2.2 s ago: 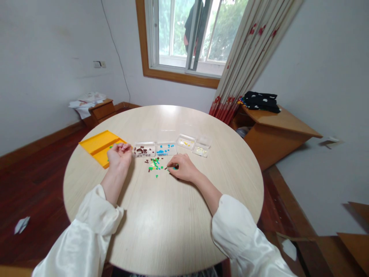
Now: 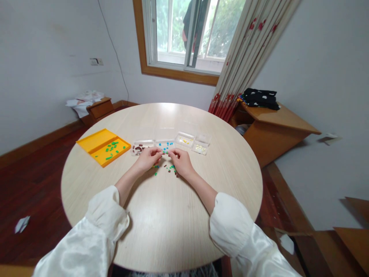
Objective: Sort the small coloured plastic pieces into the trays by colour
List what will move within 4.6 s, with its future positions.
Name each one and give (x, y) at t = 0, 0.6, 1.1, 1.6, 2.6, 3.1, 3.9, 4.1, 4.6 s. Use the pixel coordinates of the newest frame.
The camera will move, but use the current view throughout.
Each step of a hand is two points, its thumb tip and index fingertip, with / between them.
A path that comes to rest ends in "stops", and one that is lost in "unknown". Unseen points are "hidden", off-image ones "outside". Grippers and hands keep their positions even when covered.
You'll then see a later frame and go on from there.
right hand: (167, 152)/(165, 156) (167, 152)/(166, 156) (167, 152)/(165, 155) (166, 153)/(164, 153) (162, 163)/(159, 164) (159, 170)/(155, 169) (168, 157)/(165, 157) (169, 155)/(165, 152) (169, 153)/(165, 152)

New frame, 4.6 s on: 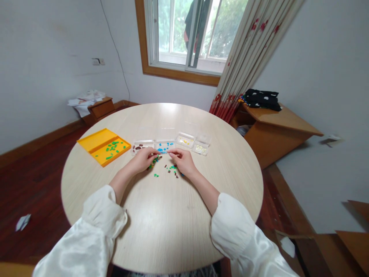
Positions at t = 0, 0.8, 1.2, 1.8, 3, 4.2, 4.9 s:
left hand: (157, 156)/(161, 157) (158, 155)/(162, 151) (155, 157)/(162, 156) (156, 155)/(162, 152) (168, 156)/(166, 156) (110, 134)/(118, 139) (150, 138)/(162, 143)
right hand: (169, 154)/(165, 153) (171, 151)/(169, 150) (170, 152)/(171, 151) (174, 148)/(172, 141) (167, 157)/(164, 158) (168, 164)/(161, 165) (167, 156)/(166, 155)

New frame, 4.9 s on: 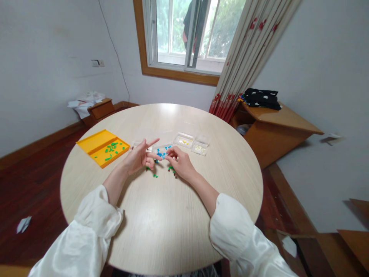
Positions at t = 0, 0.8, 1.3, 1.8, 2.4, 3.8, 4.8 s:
small green plastic piece: (155, 176) (155, 176) (155, 176) (155, 176) hidden (163, 158) hidden
left hand: (148, 139)/(161, 143) (155, 146)/(167, 160) (129, 137)/(136, 136) (123, 140)/(126, 135) (132, 138)/(140, 137) (154, 144)/(166, 151) (114, 142)/(108, 138)
right hand: (166, 157)/(165, 156) (167, 158)/(165, 150) (165, 158)/(163, 156) (155, 180)/(152, 176) (158, 172)/(156, 176) (168, 155)/(163, 149) (167, 155)/(162, 151)

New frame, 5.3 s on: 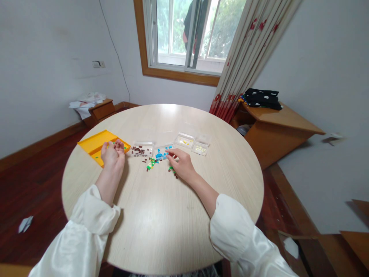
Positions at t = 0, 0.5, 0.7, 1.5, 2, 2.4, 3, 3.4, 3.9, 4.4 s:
small green plastic pieces: (170, 168) (170, 168) (170, 168) (171, 156) (169, 158) (167, 160) (161, 160) (160, 160) (160, 160) (146, 152)
right hand: (167, 156)/(163, 153) (174, 166)/(168, 165) (173, 169)/(170, 168) (171, 157)/(169, 157) (169, 158)/(166, 158) (169, 157)/(166, 156) (169, 157)/(164, 150) (171, 155)/(165, 147) (171, 155)/(165, 146) (173, 153)/(167, 146)

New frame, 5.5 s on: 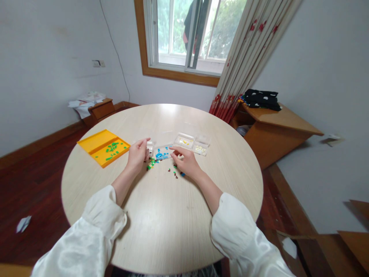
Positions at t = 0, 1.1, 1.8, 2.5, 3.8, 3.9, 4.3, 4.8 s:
small green plastic pieces: hidden hidden (146, 148) (134, 142) hidden hidden (117, 144) (111, 145)

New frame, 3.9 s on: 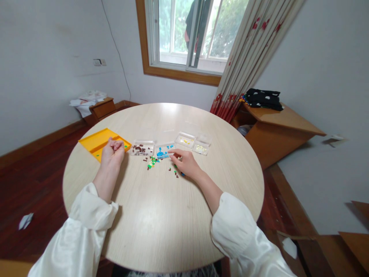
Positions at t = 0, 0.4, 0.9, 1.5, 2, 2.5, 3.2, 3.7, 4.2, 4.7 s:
small green plastic piece: hidden hidden hidden (175, 165) (174, 165) (173, 164) hidden hidden (169, 157) (167, 157)
left hand: (114, 141)/(108, 142) (117, 143)/(110, 138) (107, 141)/(107, 133) (114, 136)/(114, 140) (147, 142)/(146, 148) (152, 147)/(150, 151) (151, 168)/(147, 167) (156, 159)/(152, 161) (165, 156)/(164, 154) (169, 158)/(168, 158)
right hand: (171, 156)/(166, 154) (171, 157)/(165, 154) (171, 156)/(166, 155) (180, 167)/(177, 167) (178, 167)/(176, 169) (177, 163)/(176, 166) (174, 163)/(173, 165) (172, 163)/(172, 165) (168, 159)/(168, 161) (168, 157)/(168, 159)

